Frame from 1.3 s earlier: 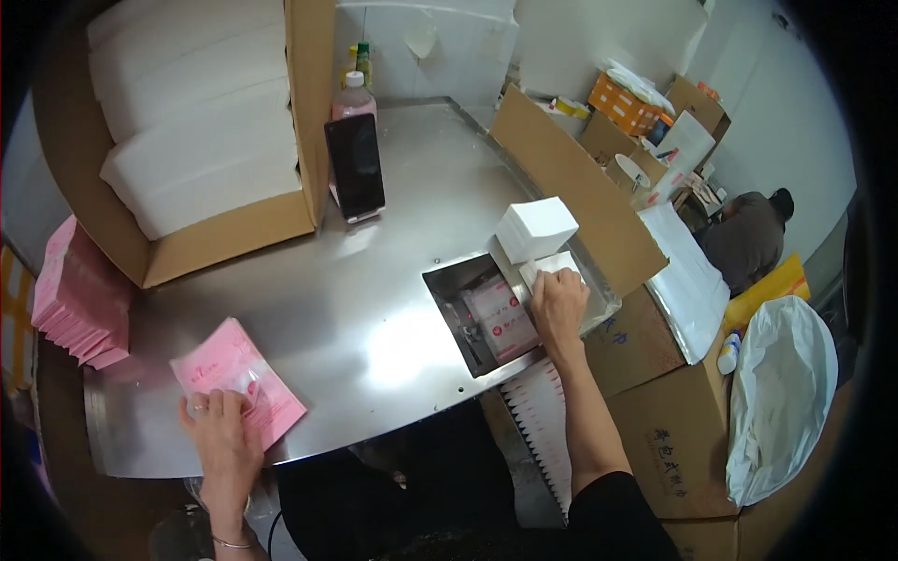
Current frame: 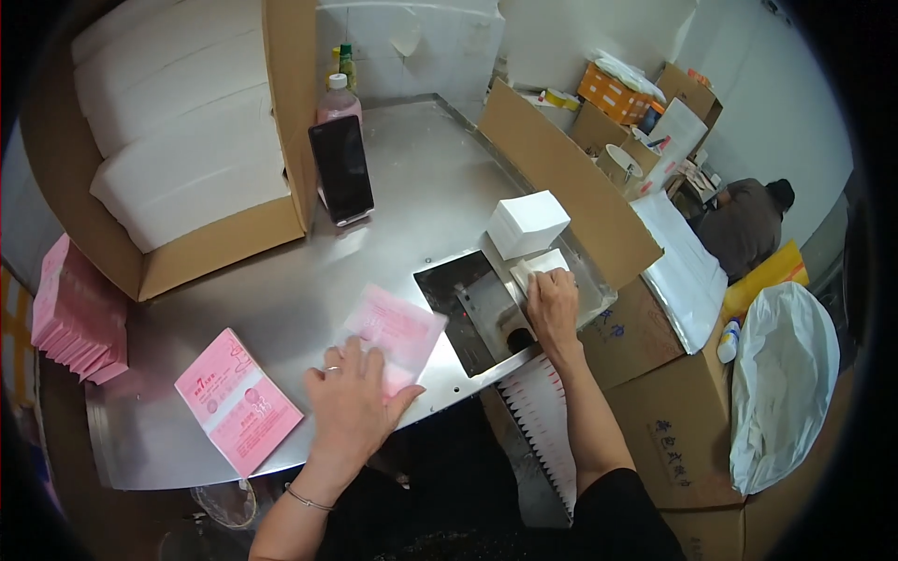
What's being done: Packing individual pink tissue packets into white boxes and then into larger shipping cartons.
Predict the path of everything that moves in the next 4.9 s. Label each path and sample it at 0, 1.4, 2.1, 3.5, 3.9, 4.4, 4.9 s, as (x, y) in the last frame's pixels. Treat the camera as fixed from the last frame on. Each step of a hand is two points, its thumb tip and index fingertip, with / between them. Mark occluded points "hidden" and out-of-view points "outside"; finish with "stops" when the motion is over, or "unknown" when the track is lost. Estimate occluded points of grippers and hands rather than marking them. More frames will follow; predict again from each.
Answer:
pink tissue wrapper: (391, 337) (492, 328) hidden hidden hidden hidden hidden
pink tissue wrapper: (239, 400) (357, 374) (385, 355) (449, 304) (487, 312) (487, 312) hidden
pink tissue wrapper: hidden (237, 403) (237, 403) (237, 403) (241, 376) (309, 363) (412, 377)
small stack of white tissues: (529, 224) (529, 224) (529, 224) (529, 224) (529, 222) (543, 259) (536, 260)
folded white tissue bundle: (542, 271) (507, 288) hidden hidden hidden hidden hidden
folded white tissue bundle: hidden hidden hidden hidden hidden (552, 247) (433, 330)
left hand: (408, 388)/(375, 357) (353, 415)/(361, 376) (393, 390)/(376, 347) (391, 439)/(394, 405) (260, 405)/(238, 366) (318, 411)/(318, 401) (410, 407)/(403, 375)
right hand: (535, 281)/(534, 273) (510, 310)/(507, 290) (491, 258)/(494, 241) (457, 313)/(456, 308) (504, 240)/(514, 209) (529, 264)/(536, 256) (466, 355)/(453, 333)

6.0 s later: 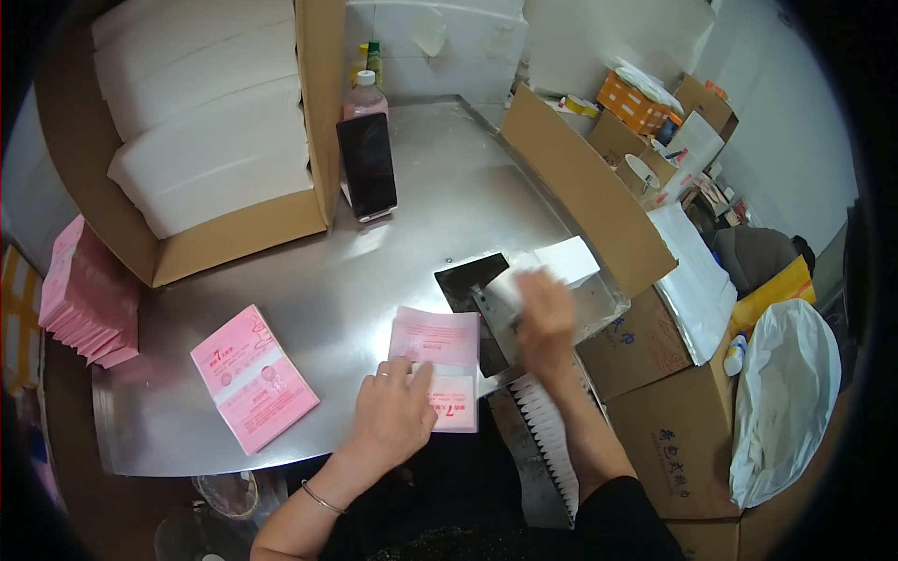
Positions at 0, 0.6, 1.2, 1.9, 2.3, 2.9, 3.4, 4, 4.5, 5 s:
pink tissue wrapper: (435, 367) (424, 368) (420, 368) (501, 319) (501, 319) hidden hidden hidden hidden hidden
pink tissue wrapper: (254, 379) (254, 379) (254, 379) (254, 379) (360, 356) (401, 357) (409, 358) (421, 359) (485, 331) (516, 326)
pink tissue wrapper: hidden hidden hidden hidden (256, 381) (256, 381) (256, 381) (256, 381) (256, 381) (357, 365)
folded white tissue bundle: (516, 282) (566, 253) (425, 374) hidden hidden hidden hidden hidden hidden hidden
folded white tissue bundle: hidden hidden hidden hidden (569, 254) (429, 366) hidden hidden hidden hidden
folded white tissue bundle: hidden hidden hidden hidden hidden hidden (564, 258) (416, 376) hidden hidden
left hand: (425, 399)/(418, 365) (412, 404)/(409, 367) (410, 405)/(405, 360) (286, 419)/(285, 403) (365, 405)/(371, 381) (411, 391)/(397, 345) (433, 382)/(406, 344) (405, 404)/(406, 348) (338, 434)/(342, 411) (371, 411)/(383, 380)
right hand: (534, 305)/(522, 280) (548, 272)/(558, 254) (456, 381)/(445, 357) (529, 292)/(533, 278) (559, 269)/(559, 255) (460, 362)/(451, 347) (552, 271)/(554, 273) (422, 405)/(409, 383) (497, 315)/(496, 310) (559, 272)/(558, 257)

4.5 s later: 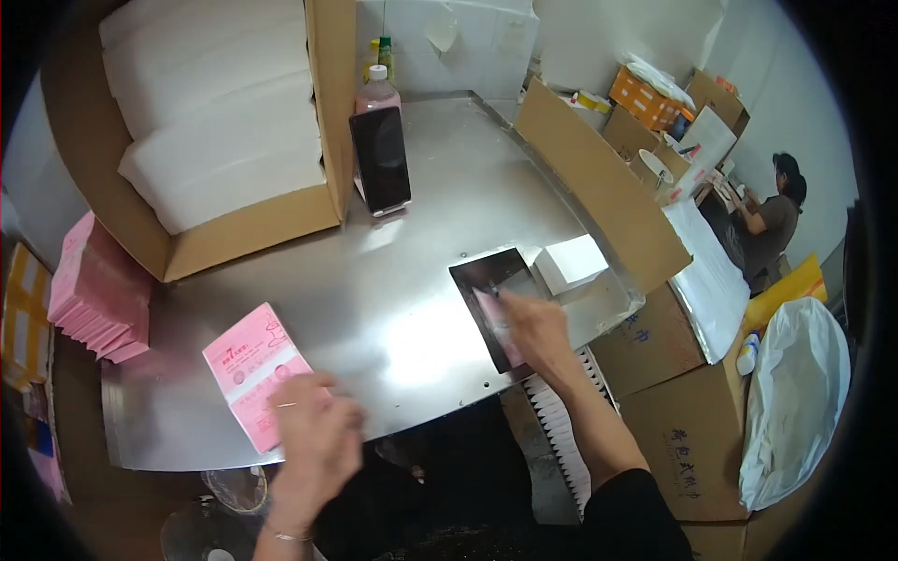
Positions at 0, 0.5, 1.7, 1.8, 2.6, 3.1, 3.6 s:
pink tissue wrapper: (498, 325) (529, 321) hidden hidden hidden hidden hidden
pink tissue wrapper: (262, 374) (367, 360) (428, 351) (441, 360) (520, 311) hidden hidden
pink tissue wrapper: hidden (266, 381) (266, 381) (266, 381) (265, 378) (437, 361) (417, 360)
folded white tissue bundle: hidden hidden (575, 257) (504, 288) hidden hidden hidden
folded white tissue bundle: hidden hidden hidden hidden (570, 259) (496, 290) hidden
left hand: (347, 430)/(352, 407) (381, 407)/(393, 375) (440, 387)/(425, 355) (436, 399)/(427, 367) (260, 418)/(253, 398) (431, 404)/(436, 367) (418, 386)/(409, 346)
right hand: (510, 310)/(509, 305) (573, 265)/(571, 250) (569, 276)/(569, 261) (520, 317)/(515, 286) (554, 273)/(562, 256) (518, 318)/(507, 291) (511, 318)/(511, 288)

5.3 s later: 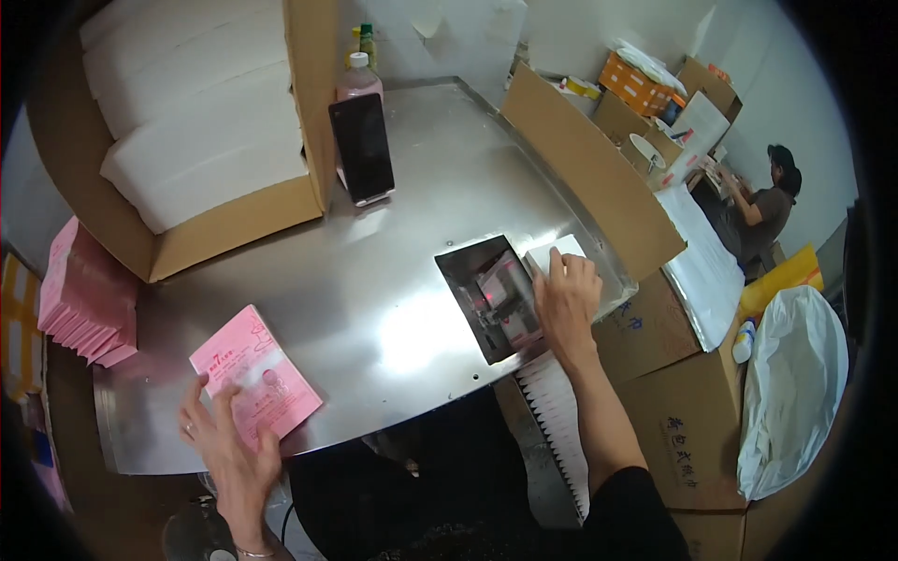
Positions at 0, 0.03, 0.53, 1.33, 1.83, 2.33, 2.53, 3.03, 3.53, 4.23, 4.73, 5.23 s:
pink tissue wrapper: (255, 377) (255, 376) (434, 357) (403, 345) (415, 351) (475, 291) hidden hidden hidden hidden hidden hidden
long block of white tissues: (203, 149) (203, 149) (203, 149) (203, 149) (203, 149) (203, 149) (203, 149) (202, 130) (214, 130) (200, 134) (328, 217) (373, 221)
folded white tissue bundle: (556, 254) (561, 254) (479, 288) hidden hidden hidden hidden hidden hidden hidden hidden hidden
folded white tissue bundle: hidden hidden hidden (560, 255) (420, 394) hidden hidden hidden hidden hidden hidden hidden
left hand: (256, 427)/(252, 410) (248, 423)/(243, 405) (424, 400)/(432, 365) (432, 375)/(392, 334) (408, 406)/(393, 344) (416, 421)/(415, 384) (327, 399)/(327, 371) (175, 191)/(123, 177) (177, 169)/(132, 167) (162, 173)/(118, 158) (272, 272)/(205, 229) (303, 253)/(271, 223)
right hand: (543, 273)/(546, 263) (551, 269)/(555, 259) (499, 310)/(486, 287) (546, 271)/(551, 273) (428, 435)/(404, 409) (483, 306)/(489, 305) (431, 281)/(425, 269) (262, 145)/(311, 93) (263, 123)/(309, 72) (257, 131)/(290, 86) (412, 217)/(446, 165) (447, 202)/(465, 176)

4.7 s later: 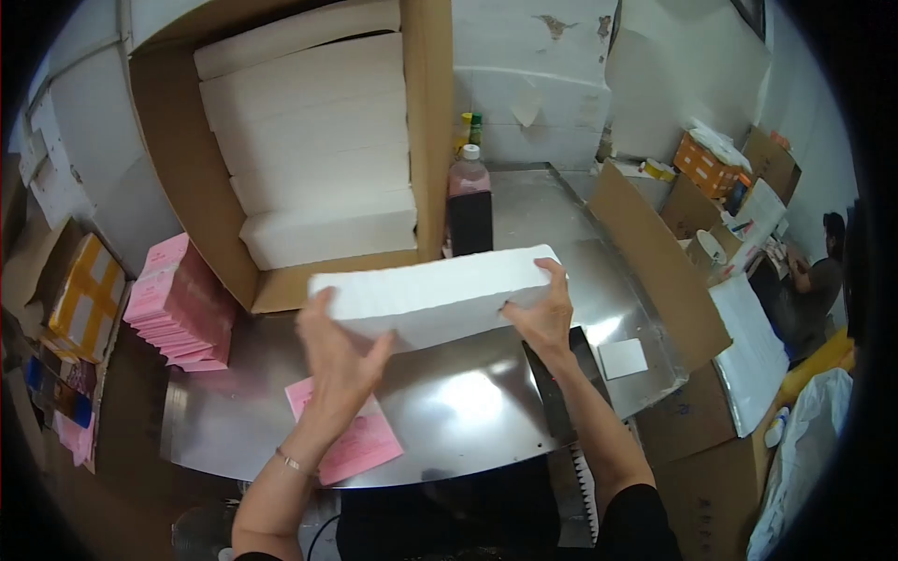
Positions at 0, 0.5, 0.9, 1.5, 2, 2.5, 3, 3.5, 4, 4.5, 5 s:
small stack of white tissues: (622, 358) (622, 358) (622, 358) (622, 358) (622, 358) (622, 358) (622, 358) (616, 365) (654, 317) (641, 379) (664, 321)
long block of white tissues: (435, 299) (469, 304) (464, 313) (464, 318) (443, 320) (433, 310) (429, 341) (488, 305) (523, 286) (590, 262) (589, 249)
tall stack of white tissues: hidden hidden hidden (632, 289) (632, 289) (632, 289) (632, 289) (632, 289) (636, 297) (643, 348) (640, 332)
tall stack of white tissues: hidden hidden hidden hidden (593, 266) (591, 284) (591, 284) (591, 284) (591, 284) (625, 315) (625, 299)
tall stack of white tissues: hidden hidden hidden hidden hidden hidden (552, 285) (552, 285) (552, 285) (607, 286) (609, 272)
left hand: (379, 337)/(325, 291) (407, 324)/(378, 290) (392, 361)/(379, 339) (410, 333)/(385, 297) (399, 325)/(392, 310) (439, 327)/(387, 298) (429, 359)/(402, 317) (488, 309)/(485, 304) (512, 283)/(512, 287) (576, 261)/(549, 243) (433, 442)/(437, 406)
right hand: (503, 304)/(537, 262) (534, 293)/(551, 269) (526, 334)/(538, 311) (519, 348)/(528, 310) (581, 311)/(581, 284) (450, 345)/(463, 315) (559, 343)/(571, 323) (603, 382)/(602, 374) (646, 319)/(640, 316) (627, 389)/(620, 395) (647, 349)/(651, 326)

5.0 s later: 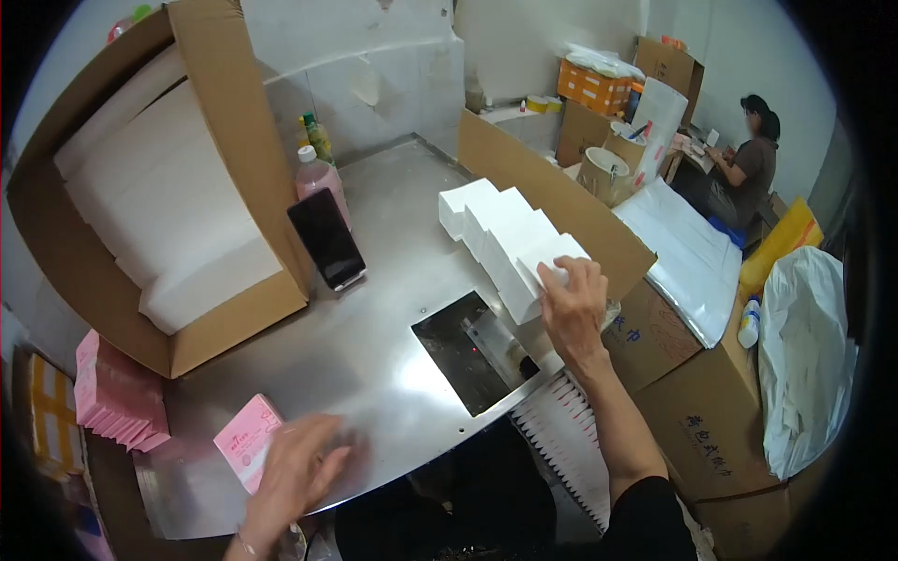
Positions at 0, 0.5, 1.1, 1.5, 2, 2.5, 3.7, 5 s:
pink tissue wrapper: (261, 447) (265, 450) (420, 419) (396, 397) (402, 410) (419, 404) (498, 352) hidden
pink tissue wrapper: hidden hidden (264, 455) (264, 455) (264, 455) (264, 455) (258, 441) (404, 406)
folded white tissue bundle: hidden (542, 256) (509, 287) hidden hidden hidden hidden hidden
left hand: (344, 456)/(334, 420) (265, 474)/(247, 451) (419, 441)/(414, 432) (417, 425)/(376, 381) (434, 435)/(398, 404) (429, 430)/(408, 415) (272, 469)/(269, 455) (421, 439)/(396, 416)
right hand: (552, 293)/(547, 269) (521, 281)/(530, 277) (519, 306)/(512, 279) (397, 419)/(390, 403) (533, 279)/(538, 275) (542, 284)/(541, 266) (535, 284)/(538, 276) (539, 284)/(540, 274)

